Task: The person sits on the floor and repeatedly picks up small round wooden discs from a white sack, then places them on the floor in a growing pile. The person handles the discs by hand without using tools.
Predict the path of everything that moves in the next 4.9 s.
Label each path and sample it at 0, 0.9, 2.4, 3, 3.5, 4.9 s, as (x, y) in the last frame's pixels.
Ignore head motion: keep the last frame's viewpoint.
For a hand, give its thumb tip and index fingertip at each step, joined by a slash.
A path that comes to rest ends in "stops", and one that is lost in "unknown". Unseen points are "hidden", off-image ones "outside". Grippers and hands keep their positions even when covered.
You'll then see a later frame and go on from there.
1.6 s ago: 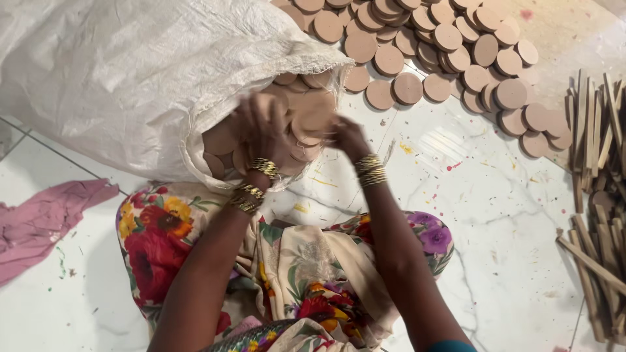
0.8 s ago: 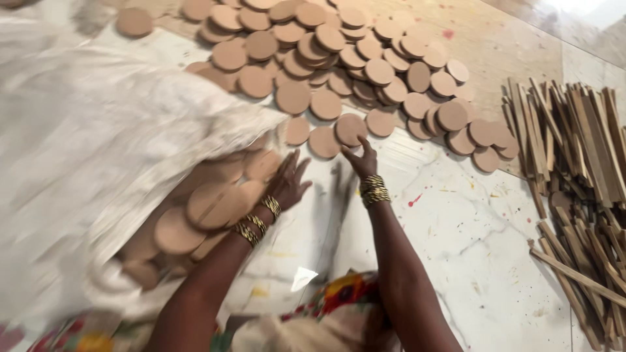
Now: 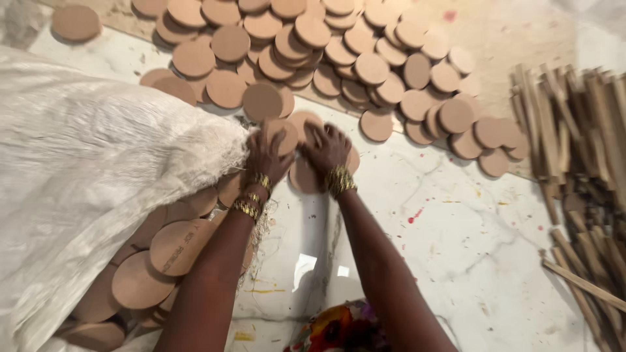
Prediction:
white woven sack: (88, 186) (88, 186) (88, 186) (88, 186) outside outside
round wooden disc: (308, 175) (313, 281) hidden hidden hidden hidden
round wooden disc: (279, 137) (280, 176) (280, 176) (280, 176) (280, 176) (298, 185)
round wooden disc: (305, 127) (317, 185) (317, 185) (317, 185) (317, 185) (301, 181)
round wooden disc: hidden (305, 223) (300, 211) (325, 190) hidden hidden
round wooden disc: hidden (290, 242) hidden (281, 259) hidden hidden
left hand: (296, 154)/(284, 124) (279, 256)/(276, 235) (297, 319)/(313, 273) (290, 291)/(286, 233) (93, 225)/(21, 213) (252, 241)/(228, 205)
right hand: (296, 142)/(307, 119) (324, 272)/(342, 223) (290, 209)/(306, 177) (325, 178)/(341, 160) (213, 210)/(211, 177) (289, 173)/(303, 158)

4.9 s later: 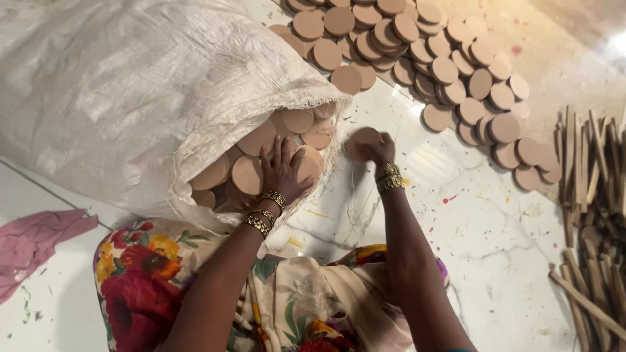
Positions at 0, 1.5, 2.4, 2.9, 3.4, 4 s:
white woven sack: (147, 103) (147, 103) (147, 103) (147, 103) (129, 87) (140, 96)
round wooden disc: (362, 145) (323, 225) (302, 240) (323, 192) (319, 142) hidden
round wooden disc: (365, 143) (323, 225) (302, 239) (323, 192) (319, 142) hidden
left hand: (312, 179)/(302, 145) (285, 172)/(277, 147) (287, 170)/(280, 143) (321, 188)/(313, 163) (234, 68)/(232, 61) (260, 118)/(259, 120)
right hand: (357, 133)/(370, 126) (324, 244)/(324, 211) (295, 233)/(290, 206) (314, 193)/(322, 170) (327, 135)/(324, 133) (294, 139)/(288, 137)

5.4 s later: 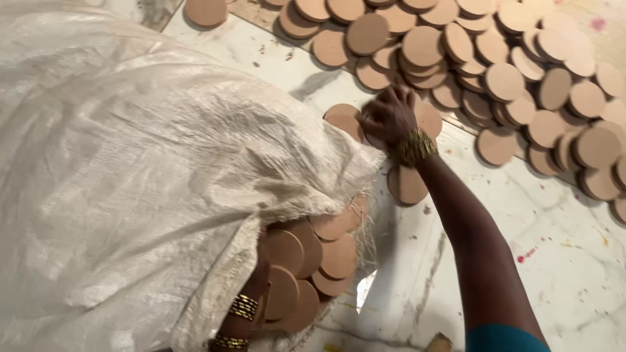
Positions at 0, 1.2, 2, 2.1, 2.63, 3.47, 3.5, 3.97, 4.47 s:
white woven sack: (147, 186) (177, 159) stops
round wooden disc: (496, 145) (496, 145) (496, 145) (496, 145) (459, 211) hidden hidden hidden hidden
round wooden disc: outside outside outside outside outside outside outside (609, 204) hidden
left hand: (261, 235)/(233, 220) (387, 78)/(372, 37) (405, 195)/(411, 156) (405, 195)/(412, 154) (402, 194)/(409, 148) (390, 190)/(400, 146) (390, 190)/(399, 146) (391, 193)/(399, 147) (404, 181)/(411, 141)
right hand: (360, 122)/(367, 115) (395, 59)/(417, 28) (456, 162)/(464, 146) (483, 122)/(502, 105) (449, 158)/(456, 137) (497, 186)/(506, 160) (514, 183)/(528, 159) (616, 158)/outside (499, 178)/(520, 158)

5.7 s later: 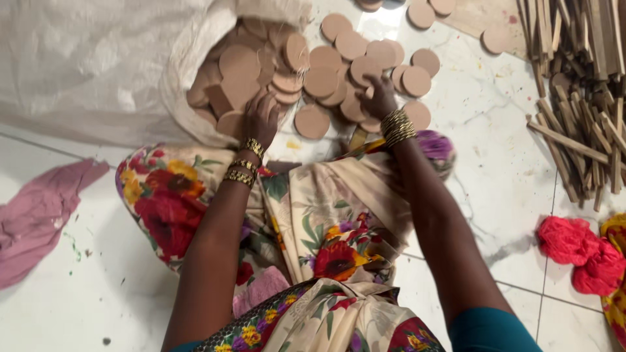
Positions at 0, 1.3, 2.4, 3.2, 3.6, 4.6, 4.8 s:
rectangular wooden piece: (219, 101) (219, 101) hidden (258, 63) (299, 137) stops
small stack of wooden discs: (366, 71) (355, 73) (273, 78) hidden hidden hidden hidden
round wooden disc: hidden hidden hidden hidden (377, 102) (368, 83) (360, 84)
left hand: (282, 95)/(278, 78) (306, 93)/(295, 90) (220, 44)/(229, 44) (251, 48)/(246, 45) (309, 125)/(310, 112) (361, 126)/(343, 100) (360, 123)/(339, 106)
right hand: (346, 86)/(354, 60) (362, 61)/(370, 54) (271, 68)/(269, 56) (372, 82)/(366, 78) (375, 84)/(379, 72) (355, 78)/(370, 66) (344, 85)/(364, 57)

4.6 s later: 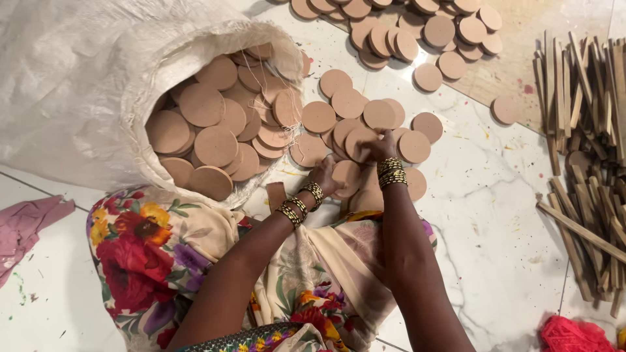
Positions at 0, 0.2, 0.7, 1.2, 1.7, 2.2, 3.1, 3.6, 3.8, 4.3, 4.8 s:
round wooden disc: (345, 178) (342, 179) (331, 178) (312, 156) (321, 160) hidden hidden hidden hidden hidden hidden
round wooden disc: (361, 144) (352, 146) (343, 147) (355, 142) (332, 166) hidden hidden hidden hidden hidden hidden
round wooden disc: hidden hidden hidden hidden hidden (363, 210) (347, 197) (351, 178) (352, 181) (347, 182) (341, 200)
round wooden disc: hidden hidden hidden hidden hidden (363, 175) (363, 175) (363, 175) (371, 158) (356, 183) (342, 197)
left hand: (352, 185)/(336, 156) (350, 182)/(331, 161) (339, 177)/(323, 157) (315, 150)/(306, 147) (321, 155)/(320, 159) (180, 121)/(190, 118) (348, 198)/(340, 198) (344, 173)/(337, 164) (347, 179)/(339, 170) (341, 179)/(332, 174) (336, 175)/(331, 168)
right hand: (350, 136)/(368, 125) (336, 143)/(361, 116) (331, 146)/(344, 129) (353, 131)/(354, 127) (329, 152)/(333, 152) (240, 112)/(231, 100) (359, 190)/(372, 169) (355, 162)/(366, 169) (362, 153)/(377, 159) (354, 168)/(361, 159) (331, 160)/(334, 159)

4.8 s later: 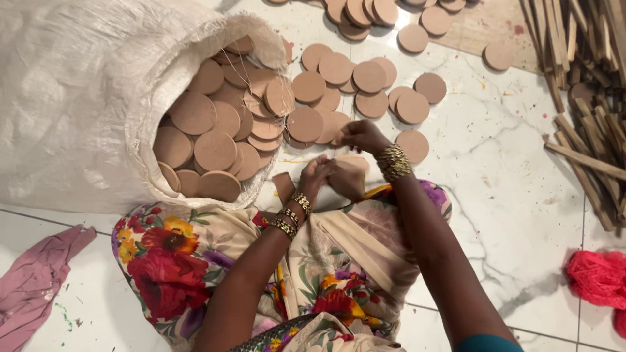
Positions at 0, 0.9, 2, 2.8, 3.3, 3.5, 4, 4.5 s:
round wooden disc: (347, 178) (331, 185) (299, 165) hidden hidden hidden hidden hidden
round wooden disc: (348, 174) (332, 184) (296, 166) hidden hidden hidden hidden hidden
round wooden disc: hidden (364, 181) (364, 181) (364, 181) (367, 179) (357, 175) (315, 159) (286, 156)
left hand: (338, 155)/(332, 149) (333, 156)/(325, 165) (290, 148)/(290, 155) (197, 125)/(180, 119) (283, 130)/(283, 129) (316, 146)/(316, 144) (310, 153)/(307, 150) (274, 149)/(276, 150)
right hand: (331, 141)/(334, 140) (319, 123)/(328, 117) (306, 120)/(319, 115) (249, 117)/(243, 107) (348, 161)/(358, 137) (348, 183)/(353, 144) (317, 134)/(320, 133) (291, 156)/(292, 101)

